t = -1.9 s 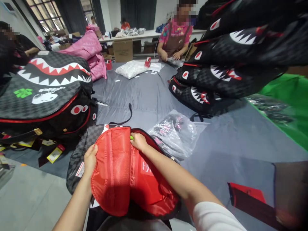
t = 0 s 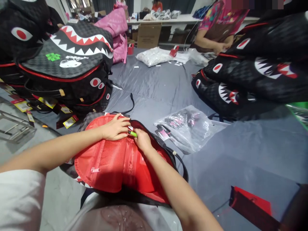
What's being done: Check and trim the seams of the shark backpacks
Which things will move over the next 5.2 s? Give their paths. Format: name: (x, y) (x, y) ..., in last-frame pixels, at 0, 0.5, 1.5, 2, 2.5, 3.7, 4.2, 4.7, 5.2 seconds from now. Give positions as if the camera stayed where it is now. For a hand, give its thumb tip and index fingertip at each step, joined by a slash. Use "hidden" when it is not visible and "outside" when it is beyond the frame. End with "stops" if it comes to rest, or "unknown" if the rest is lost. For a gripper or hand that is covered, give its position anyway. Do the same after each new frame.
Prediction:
black checkered shark backpack with red lining: (124, 159) (119, 161) (122, 156) (123, 152) (122, 149) (122, 149) (123, 144) (116, 153) (117, 151)
green pen-shaped trimming tool: (133, 133) (135, 126) (131, 139) (132, 144) (132, 144) (132, 144) (154, 146) (196, 166) (190, 158)
left hand: (127, 135)/(128, 134) (127, 137)/(127, 136) (122, 131)/(125, 132) (122, 132)/(125, 132) (122, 132)/(126, 132) (122, 131)/(126, 131) (103, 117)/(105, 115) (118, 162)/(126, 147) (85, 134)/(88, 133)
right hand: (134, 136)/(132, 132) (134, 128)/(134, 129) (134, 137)/(128, 131) (136, 141)/(128, 134) (135, 141)/(128, 133) (135, 140)/(129, 133) (159, 148)/(147, 134) (184, 163)/(180, 160) (177, 156)/(173, 151)

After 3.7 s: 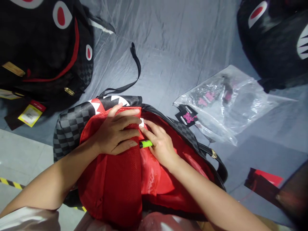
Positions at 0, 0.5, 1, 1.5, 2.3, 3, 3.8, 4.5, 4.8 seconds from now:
black checkered shark backpack with red lining: (137, 164) (148, 180) (132, 183) (132, 174) (152, 188) (137, 159) (148, 197) (155, 195) (148, 182)
green pen-shaped trimming tool: (146, 144) (215, 179) (260, 181) (259, 175) outside (176, 140) (194, 176) (256, 188) (263, 207)
left hand: (137, 140)/(141, 135) (90, 131)/(92, 114) outside/(162, 196) (60, 164)/(68, 147) (70, 170)/(70, 145) (130, 179)/(136, 169) (187, 161)/(157, 143) (178, 150)/(171, 142) (171, 147)/(172, 139)
right hand: (149, 135)/(139, 126) (226, 182)/(202, 155) (245, 180)/(225, 164) (239, 175)/(219, 156) outside/(198, 206) (176, 149)/(190, 134) (205, 176)/(201, 171) (230, 171)/(213, 151) (221, 182)/(209, 156)

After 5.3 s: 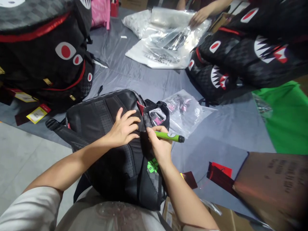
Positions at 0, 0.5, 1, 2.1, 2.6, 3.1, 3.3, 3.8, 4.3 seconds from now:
black checkered shark backpack with red lining: (116, 148) (116, 147) (115, 145) (118, 146) (119, 147) (118, 147) (119, 147) (122, 141) (117, 95)
green pen-shaped trimming tool: (167, 136) (159, 135) (158, 134) (158, 134) (156, 135) (154, 134) (154, 133) (159, 125) (156, 92)
left hand: (139, 134)/(137, 130) (139, 134)/(136, 131) (138, 133)/(137, 131) (137, 133)/(136, 130) (137, 133)/(135, 130) (138, 133)/(136, 130) (137, 133)/(136, 130) (140, 126)/(137, 121) (141, 91)/(139, 88)
right hand: (147, 127)/(149, 132) (144, 127)/(143, 131) (144, 127)/(142, 131) (144, 127)/(143, 133) (143, 127)/(142, 133) (143, 128)/(141, 132) (143, 128)/(142, 133) (146, 119)/(143, 121) (147, 85)/(145, 87)

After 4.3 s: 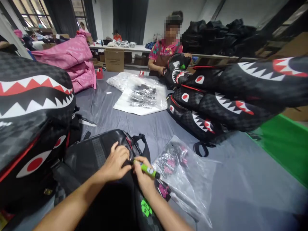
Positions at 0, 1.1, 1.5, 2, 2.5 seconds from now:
black checkered shark backpack with red lining: (103, 183) (114, 135) stops
green pen-shaped trimming tool: (148, 170) (141, 142) (141, 142) stops
left hand: (131, 165)/(128, 161) (132, 138)/(134, 138) stops
right hand: (136, 161)/(135, 160) (135, 137)/(136, 135) stops

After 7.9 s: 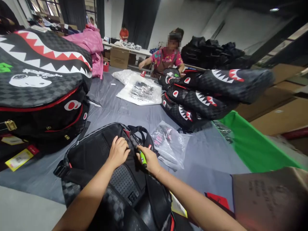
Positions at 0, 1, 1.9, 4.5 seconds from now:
black checkered shark backpack with red lining: (118, 180) (120, 130) (113, 121) (115, 175)
green pen-shaped trimming tool: (143, 158) (148, 95) (141, 95) hidden
left hand: (128, 149)/(128, 149) (128, 114)/(128, 116) (129, 114)/(130, 113) (134, 166)/(136, 167)
right hand: (137, 154)/(134, 147) (143, 96)/(146, 98) (142, 95)/(142, 94) unknown

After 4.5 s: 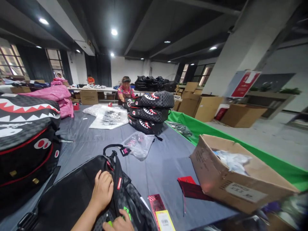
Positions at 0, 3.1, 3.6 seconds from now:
black checkered shark backpack with red lining: (94, 199) (94, 201) (95, 207)
green pen-shaped trimming tool: hidden (117, 215) (115, 226)
left hand: (111, 181)/(113, 182) (45, 171)/(43, 169) (116, 144)/(117, 140)

